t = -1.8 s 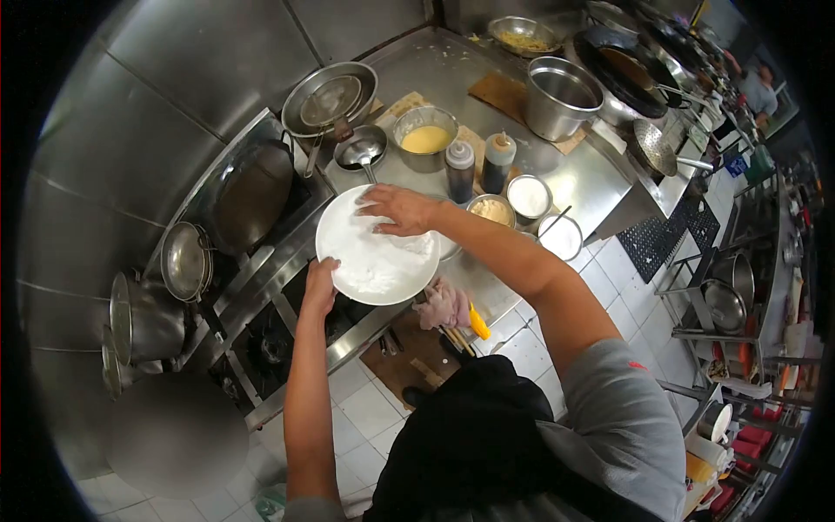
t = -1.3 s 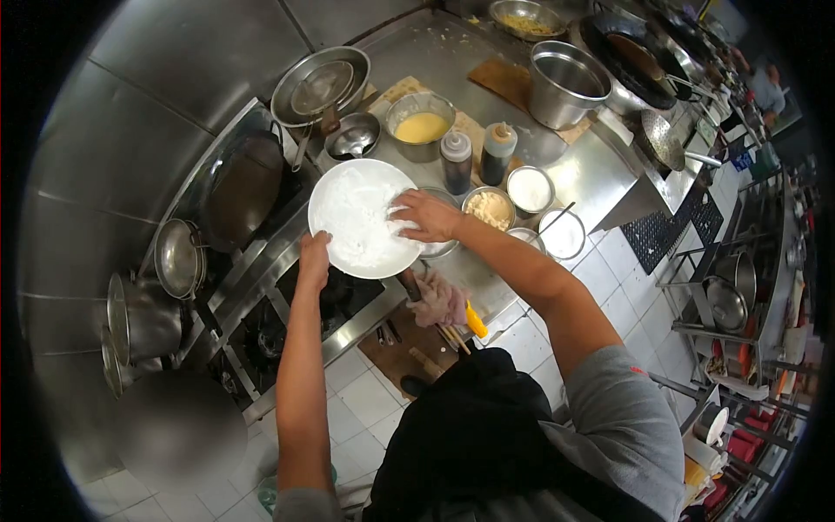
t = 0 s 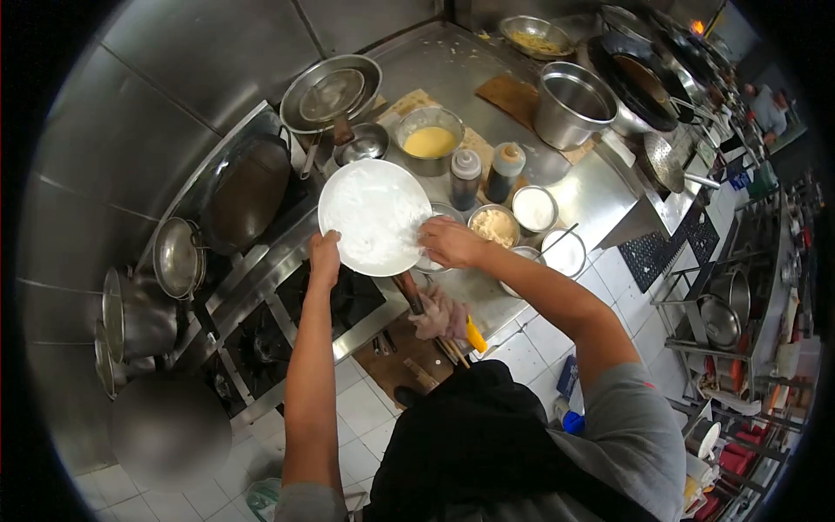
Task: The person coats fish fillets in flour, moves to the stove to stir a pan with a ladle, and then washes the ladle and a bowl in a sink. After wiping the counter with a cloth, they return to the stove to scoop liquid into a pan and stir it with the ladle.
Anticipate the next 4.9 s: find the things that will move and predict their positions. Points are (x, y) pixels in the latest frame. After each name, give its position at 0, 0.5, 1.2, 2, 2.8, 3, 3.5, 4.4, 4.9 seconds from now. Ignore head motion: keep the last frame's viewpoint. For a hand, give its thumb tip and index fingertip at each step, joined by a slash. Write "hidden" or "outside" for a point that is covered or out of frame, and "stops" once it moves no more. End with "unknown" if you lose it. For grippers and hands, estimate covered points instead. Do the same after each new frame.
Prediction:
white shallow bowl: (374, 218) (373, 220) (368, 215) (366, 213) (309, 336) (290, 424) outside outside outside
left hand: (338, 234)/(334, 231) (333, 234)/(335, 232) (332, 233)/(333, 231) (330, 235)/(332, 234) (291, 368)/(299, 356) (286, 450)/(290, 438) outside outside outside
right hand: (429, 254)/(418, 241) (370, 218)/(351, 201) (425, 243)/(416, 233) (424, 242)/(409, 237) (439, 202)/(429, 204) (357, 285)/(352, 288) (259, 467)/(263, 469) outside outside

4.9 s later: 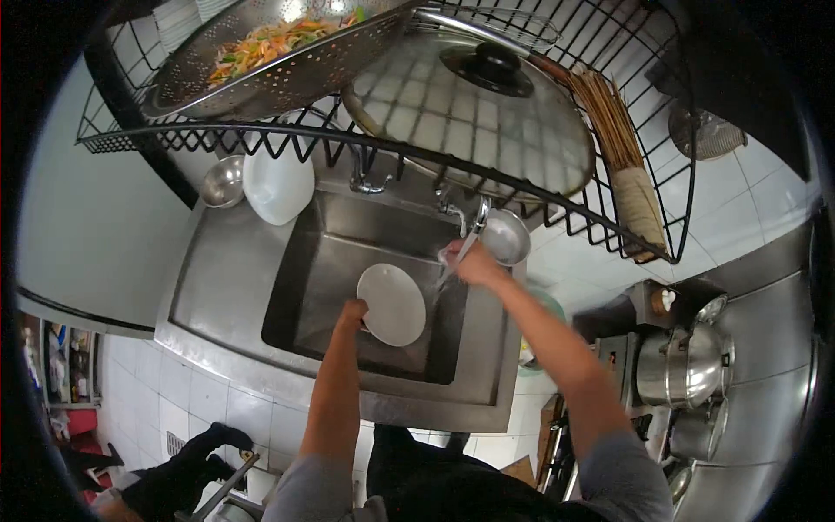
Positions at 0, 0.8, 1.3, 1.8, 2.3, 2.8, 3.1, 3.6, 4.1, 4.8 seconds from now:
left hand: (368, 304)/(369, 307) (380, 301)/(380, 304) (420, 249)/(437, 251) (421, 255)/(443, 248) (422, 301)/(416, 291) (397, 502)/(390, 498) outside outside outside outside
right hand: (447, 256)/(450, 259) (429, 267)/(424, 271) (452, 264)/(446, 257) (417, 289)/(414, 262) (431, 259)/(425, 254) (427, 336)/(424, 323) (452, 385)/(446, 373) (385, 518)/(382, 514) (440, 508)/(436, 505) outside

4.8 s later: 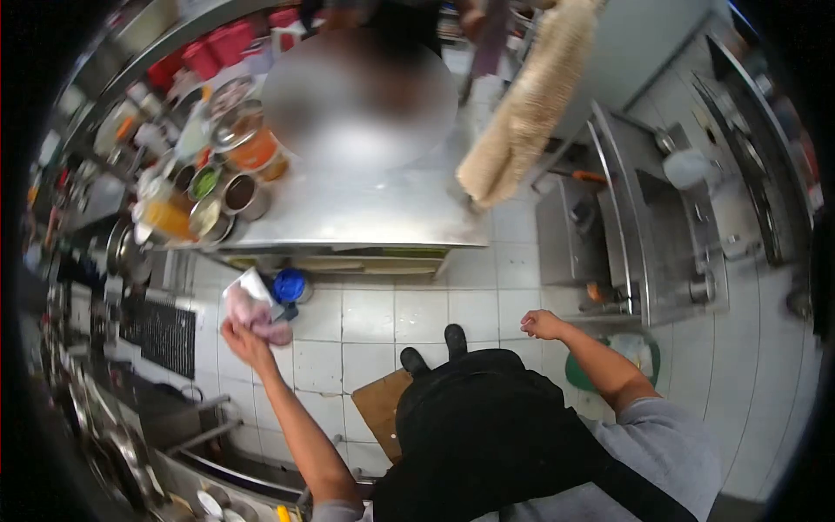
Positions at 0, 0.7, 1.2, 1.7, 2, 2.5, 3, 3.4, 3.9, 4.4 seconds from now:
pink cloth: (254, 315) (451, 223) (434, 224) (526, 395) (493, 454) (456, 435) (417, 413) (385, 393) (298, 494) (265, 508)
left hand: (236, 321)/(235, 318) (448, 240)/(454, 216) (431, 242)/(446, 224) (521, 398)/(537, 403) (549, 361)/(541, 367) (692, 267)/(694, 267) (685, 254)/(683, 255) (679, 376)/(673, 377) (591, 435)/(591, 432) outside
right hand: (522, 330)/(524, 326) (572, 387)/(568, 390) (517, 446)/(515, 450) (545, 397)/(545, 385) (511, 470)/(513, 460) (452, 478)/(459, 478) (498, 458)/(499, 458) (420, 417)/(410, 418) outside/(281, 519) outside

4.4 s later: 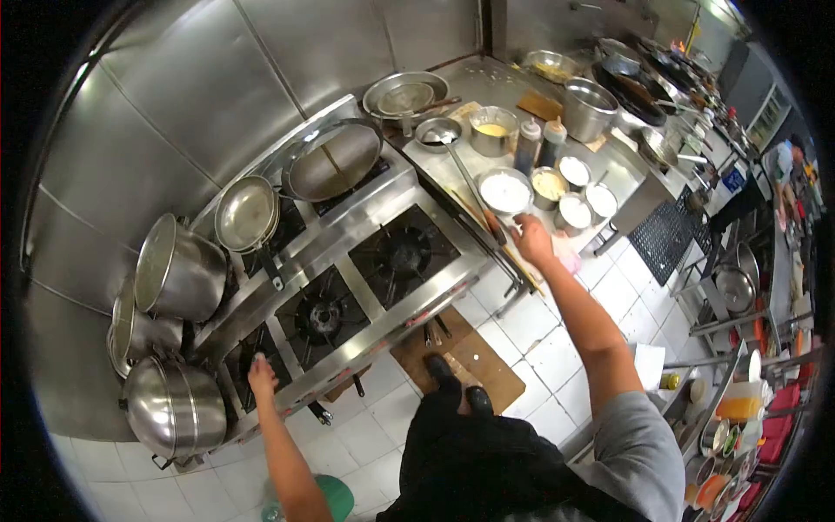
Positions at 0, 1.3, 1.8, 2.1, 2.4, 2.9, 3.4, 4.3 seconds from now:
long metal ladle: (471, 184) (457, 173) (476, 175) (462, 176) (466, 181) (470, 190) stops
steel frying pan with black handle: (247, 214) (228, 211) (338, 256) (395, 253) (398, 247) stops
yellow long-neck lighter: (540, 261) (540, 261) (540, 261) (540, 261) (540, 261) (534, 255) (554, 289) (420, 283)
left hand: (260, 355)/(268, 365) (251, 273)/(245, 272) (344, 349)/(340, 348) (397, 333)/(394, 333) (404, 323)/(398, 323) (390, 336)/(399, 343) (425, 318)/(427, 313) (383, 316)/(398, 328)
right hand: (513, 228)/(519, 221) (473, 217)/(482, 213) (498, 217)/(503, 212) (478, 223)/(485, 217) (482, 227)/(489, 220) (540, 269)/(539, 255) (553, 299)/(556, 293) (420, 283)/(419, 292)

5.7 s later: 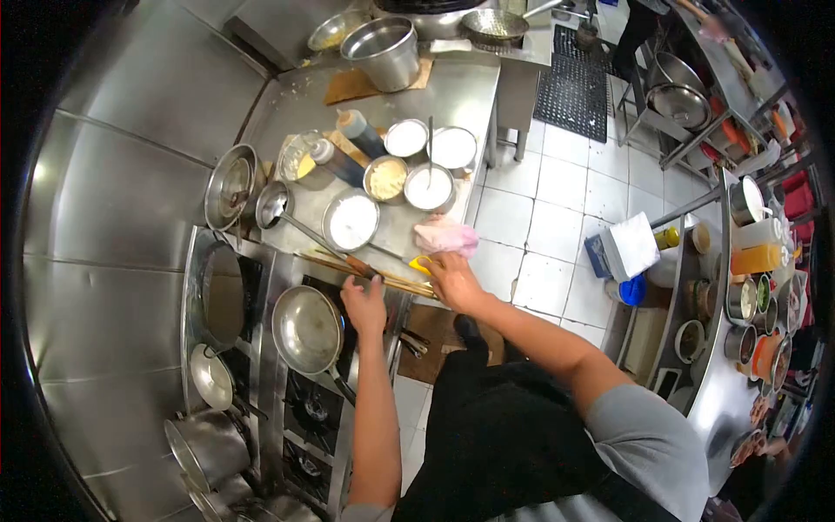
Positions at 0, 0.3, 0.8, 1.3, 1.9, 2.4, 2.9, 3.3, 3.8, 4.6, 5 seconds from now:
long metal ladle: (317, 238) (313, 239) (310, 251) (343, 384) outside outside outside outside outside outside outside
left hand: (376, 283)/(350, 278) (372, 268)/(336, 265) (350, 293)/(342, 292) (437, 457)/(419, 455) (559, 493)/(569, 487) (588, 510)/(583, 504) outside outside outside outside outside
right hand: (436, 281)/(427, 262) (427, 273)/(421, 260) (326, 287)/(327, 274) (395, 448)/(390, 445) outside outside outside outside outside outside outside

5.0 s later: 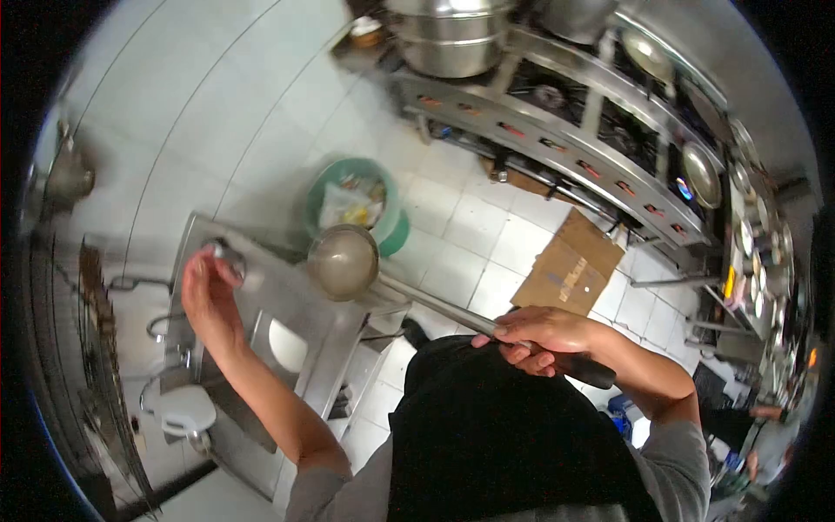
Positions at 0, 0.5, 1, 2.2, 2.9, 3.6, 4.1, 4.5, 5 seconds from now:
long metal ladle: (444, 308) (683, 271) (736, 266) (773, 279) (771, 281) (771, 274) (761, 268) (757, 262) (756, 255)
left hand: (195, 264)/(208, 248) (744, 359)/(743, 359) (798, 205)/(804, 235) (769, 244)/(764, 248) (742, 235)/(735, 238) (736, 228)/(733, 231) (736, 225)/(732, 227) (731, 223)/(728, 225) (715, 216)/(713, 219)
right hand: (499, 333)/(479, 347) (698, 315)/(680, 314) (742, 298)/(730, 291) (773, 296)/(767, 291) (771, 299)/(765, 295) (770, 291)/(764, 289) (760, 289)/(757, 289) (753, 280)/(752, 282) (751, 269)/(746, 270)

